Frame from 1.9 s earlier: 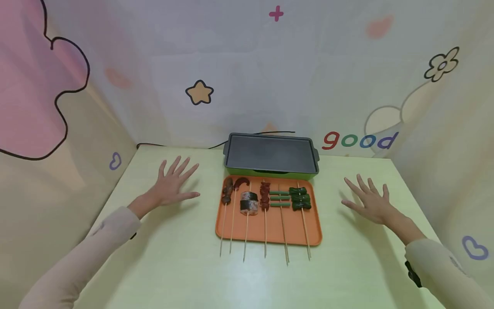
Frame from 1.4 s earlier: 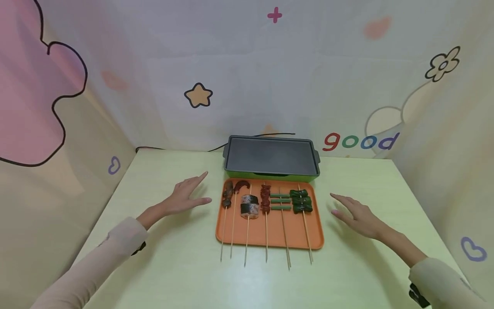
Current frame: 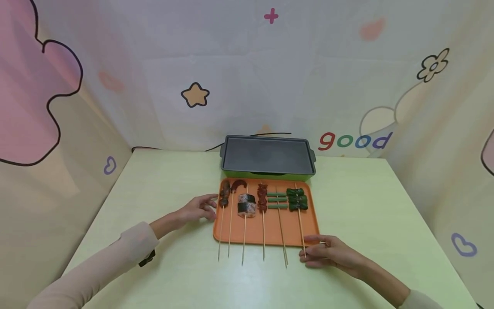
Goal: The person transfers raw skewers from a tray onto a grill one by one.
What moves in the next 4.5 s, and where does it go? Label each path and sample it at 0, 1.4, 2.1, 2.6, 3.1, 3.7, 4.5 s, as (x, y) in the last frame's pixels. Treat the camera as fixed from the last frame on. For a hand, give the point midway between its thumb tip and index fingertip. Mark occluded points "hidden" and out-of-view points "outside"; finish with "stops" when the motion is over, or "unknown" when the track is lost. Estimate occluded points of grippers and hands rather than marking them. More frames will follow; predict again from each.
dark green pepper skewer: (298, 204) (295, 199) (291, 174) (302, 155) stops
left hand: (222, 202) (222, 204) (221, 203) (221, 200) (221, 200) (221, 200) (221, 185)
right hand: (304, 239) (314, 240) (306, 214) (309, 191) (303, 187) (304, 187) (307, 208)

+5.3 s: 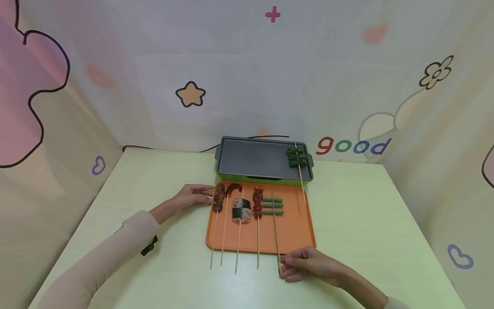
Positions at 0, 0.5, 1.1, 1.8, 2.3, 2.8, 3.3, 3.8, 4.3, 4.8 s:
green bean skewer: (273, 211) (274, 210) (282, 206) (270, 191) (268, 174) (270, 164) (277, 160) stops
right hand: (282, 255) (280, 253) (291, 256) (282, 241) (277, 220) (277, 200) (282, 196) (283, 201) (280, 230) (267, 246)

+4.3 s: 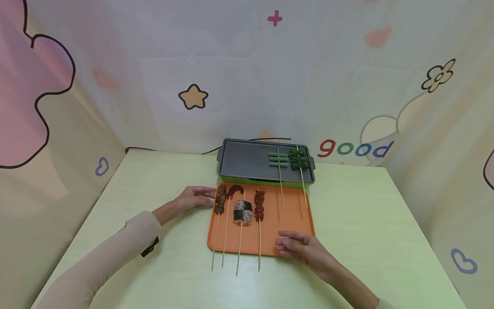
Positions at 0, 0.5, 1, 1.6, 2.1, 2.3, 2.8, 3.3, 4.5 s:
red meat skewer: (259, 210) (259, 210) (259, 211) (260, 209) (262, 209) (262, 212) (258, 204) (258, 191) (263, 162)
right hand: (282, 232) (269, 248) (265, 247) (268, 243) (272, 243) (274, 245) (272, 246) (266, 235) (261, 190)

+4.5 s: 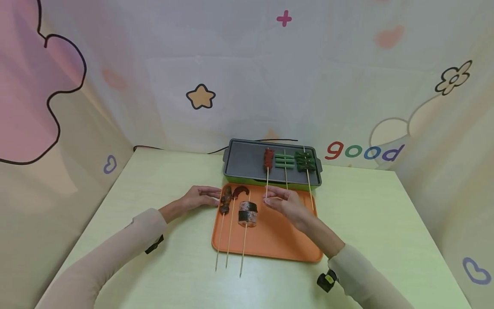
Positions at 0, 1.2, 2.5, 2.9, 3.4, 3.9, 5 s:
left hand: (224, 193) (223, 193) (224, 193) (224, 200) (218, 232) (223, 247) (222, 241)
right hand: (267, 191) (275, 201) (314, 204) stops

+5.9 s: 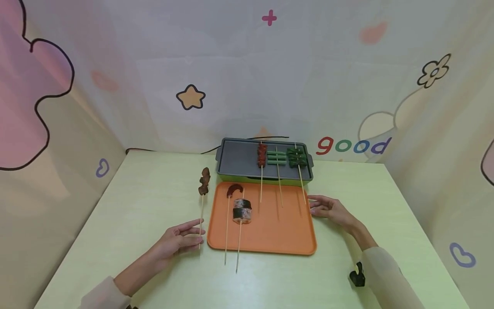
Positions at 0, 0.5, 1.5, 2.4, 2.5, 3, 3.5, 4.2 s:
brown meat skewer: (204, 186) (209, 168) (226, 158) (226, 153) stops
left hand: (209, 223) (214, 204) (227, 188) (221, 198) (220, 203) (224, 241) (229, 242) (229, 238)

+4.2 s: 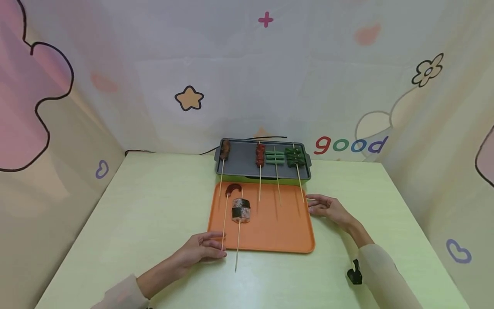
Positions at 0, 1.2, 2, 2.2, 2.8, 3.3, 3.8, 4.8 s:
curved red octopus tentacle skewer: (228, 191) (234, 183) (233, 152) (234, 144) (233, 147) stops
left hand: (229, 237) (227, 237) (230, 204) (230, 191) (233, 180) (235, 180) (228, 186) (235, 250)

